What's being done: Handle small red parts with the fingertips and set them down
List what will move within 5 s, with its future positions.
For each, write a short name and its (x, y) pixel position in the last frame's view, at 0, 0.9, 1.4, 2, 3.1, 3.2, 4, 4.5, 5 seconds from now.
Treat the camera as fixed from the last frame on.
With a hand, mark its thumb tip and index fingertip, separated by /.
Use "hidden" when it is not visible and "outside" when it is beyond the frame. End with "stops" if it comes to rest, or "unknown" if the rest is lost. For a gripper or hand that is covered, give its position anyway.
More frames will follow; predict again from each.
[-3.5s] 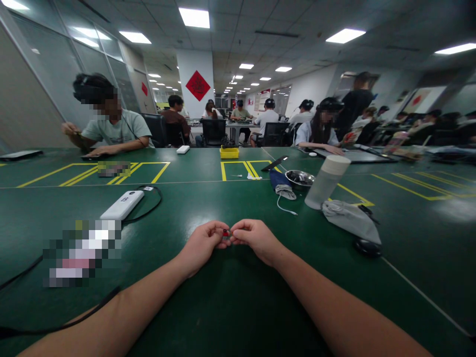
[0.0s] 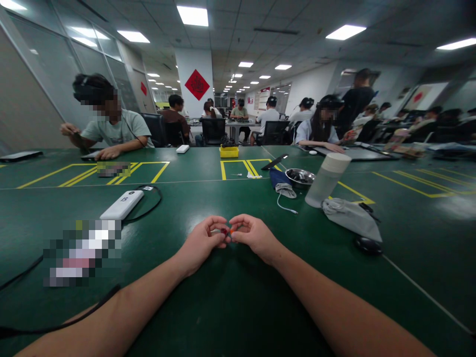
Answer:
small red plastic part: (233, 229) (235, 228) (233, 229) (229, 231) (229, 226) (229, 228) hidden hidden (315, 209)
small dark metal and red part: (225, 232) (225, 233) (224, 229) (226, 232) (229, 231) (229, 233) hidden hidden (311, 211)
left hand: (227, 236)/(227, 224) (224, 238)/(226, 233) (227, 234)/(222, 232) (229, 237)/(226, 234) (228, 236)/(231, 226) (229, 237)/(231, 228) (235, 247)/(244, 242) (231, 248)/(241, 228) (231, 244)/(239, 232)
right hand: (232, 238)/(230, 224) (233, 237)/(228, 226) (233, 231)/(234, 228) (232, 232)/(232, 232) (230, 239)/(231, 227) (230, 236)/(232, 227) (229, 249)/(221, 237) (246, 221)/(243, 220) (327, 203)/(315, 200)

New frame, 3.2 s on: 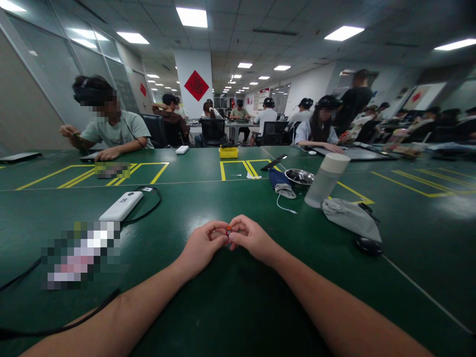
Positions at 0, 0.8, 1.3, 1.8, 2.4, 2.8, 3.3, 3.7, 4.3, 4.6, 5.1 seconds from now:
small red plastic part: (228, 229) hidden hidden (314, 209) (230, 249) (230, 249) (230, 249) (230, 249) (230, 249) (230, 249) (229, 246)
small dark metal and red part: (228, 234) hidden hidden (310, 211) (299, 215) (299, 215) (266, 222) (247, 239) (209, 271) (239, 261) (238, 250)
left hand: (228, 238)/(231, 229) (235, 248)/(244, 242) (231, 249)/(240, 228) (231, 245)/(239, 232) (232, 248)/(239, 240) (232, 247)/(240, 242) (232, 247)/(240, 241) (220, 245)/(229, 235) (219, 230)/(225, 228) (220, 237)/(229, 235) (226, 249)/(233, 248)
right hand: (230, 237)/(231, 228) (229, 250)/(221, 238) (245, 221)/(242, 221) (327, 203)/(315, 200) (334, 198)/(322, 198) (318, 195)/(305, 203) (273, 198)/(262, 210) (242, 220)/(238, 228) (218, 292)/(207, 271) (246, 265)/(233, 266) (246, 265)/(246, 257)

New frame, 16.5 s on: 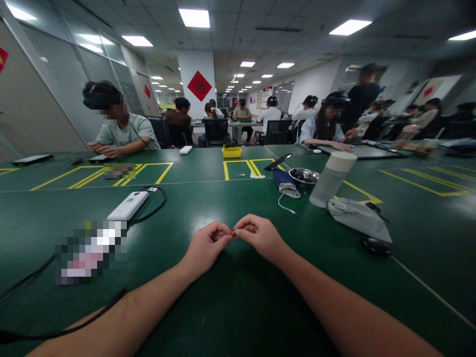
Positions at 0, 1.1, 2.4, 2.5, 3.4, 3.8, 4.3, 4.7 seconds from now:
small red plastic part: (234, 234) (232, 235) (235, 234) (235, 234) hidden hidden (313, 222) (313, 222)
left hand: (231, 238)/(231, 237) (232, 236)/(232, 233) (232, 237)/(233, 226) (233, 238)/(234, 227) (230, 233)/(232, 224) (232, 235)/(234, 233) (232, 237)/(236, 238) (233, 237)/(236, 240)
right hand: (236, 234)/(236, 230) (237, 236)/(234, 232) (233, 242)/(227, 229) (232, 243)/(227, 231) (249, 232)/(241, 219) (297, 195)/(295, 197) (324, 196)/(318, 200) (312, 202)/(310, 203)

